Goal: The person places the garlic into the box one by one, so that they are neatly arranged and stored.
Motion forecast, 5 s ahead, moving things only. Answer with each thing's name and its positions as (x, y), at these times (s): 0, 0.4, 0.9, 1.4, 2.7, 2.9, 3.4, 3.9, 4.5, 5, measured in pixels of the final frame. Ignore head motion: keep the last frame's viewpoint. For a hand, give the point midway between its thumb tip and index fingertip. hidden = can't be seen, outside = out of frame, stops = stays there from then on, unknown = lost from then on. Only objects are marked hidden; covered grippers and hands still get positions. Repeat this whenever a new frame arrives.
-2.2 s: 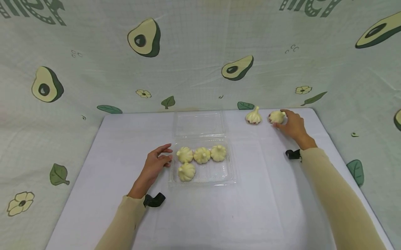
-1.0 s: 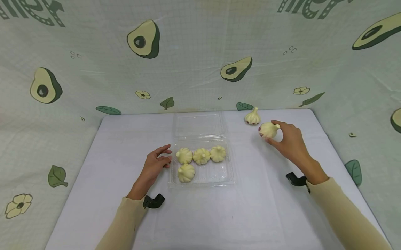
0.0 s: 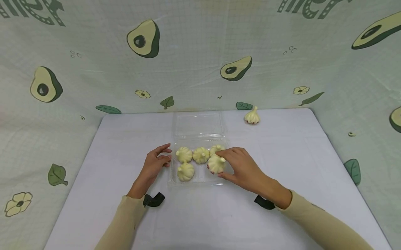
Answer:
white garlic bulb: (216, 165) (209, 168) (206, 170) stops
right hand: (219, 167) (210, 171) (207, 172) (206, 175) (219, 154) (235, 139) (259, 124) (259, 119) stops

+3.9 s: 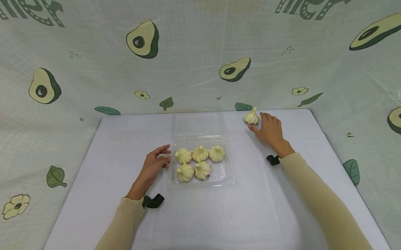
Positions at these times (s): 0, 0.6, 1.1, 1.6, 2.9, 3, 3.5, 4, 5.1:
white garlic bulb: (251, 117) (252, 117) (252, 117) (251, 122) (235, 144) (231, 147) (221, 160) (218, 166) (218, 168)
right hand: (258, 120) (255, 118) (256, 119) (256, 123) (237, 146) (235, 150) (225, 164) (222, 167) (221, 170)

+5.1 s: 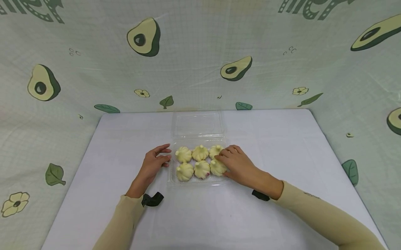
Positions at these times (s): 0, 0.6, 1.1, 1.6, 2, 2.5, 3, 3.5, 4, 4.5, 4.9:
right hand: (221, 169) (220, 171) (221, 173) (224, 171) (229, 148) (232, 133) (229, 133) stops

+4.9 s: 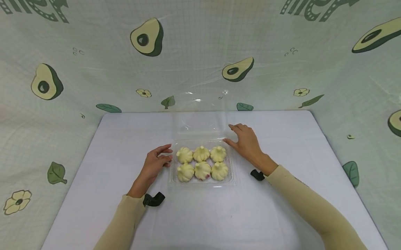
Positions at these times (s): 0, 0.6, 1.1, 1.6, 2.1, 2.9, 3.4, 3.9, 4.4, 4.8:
right hand: (228, 134) (231, 137) (234, 140) (235, 142) (236, 142) (235, 144) (237, 149) (240, 159) (236, 168) (233, 178)

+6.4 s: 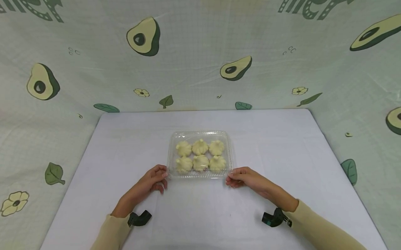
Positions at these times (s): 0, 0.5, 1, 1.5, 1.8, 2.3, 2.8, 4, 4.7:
left hand: (167, 174) (174, 184) (175, 180) (177, 176) (177, 175) (177, 173) stops
right hand: (228, 182) (229, 182) (229, 181) (231, 177) (230, 177) (230, 176) (230, 175) stops

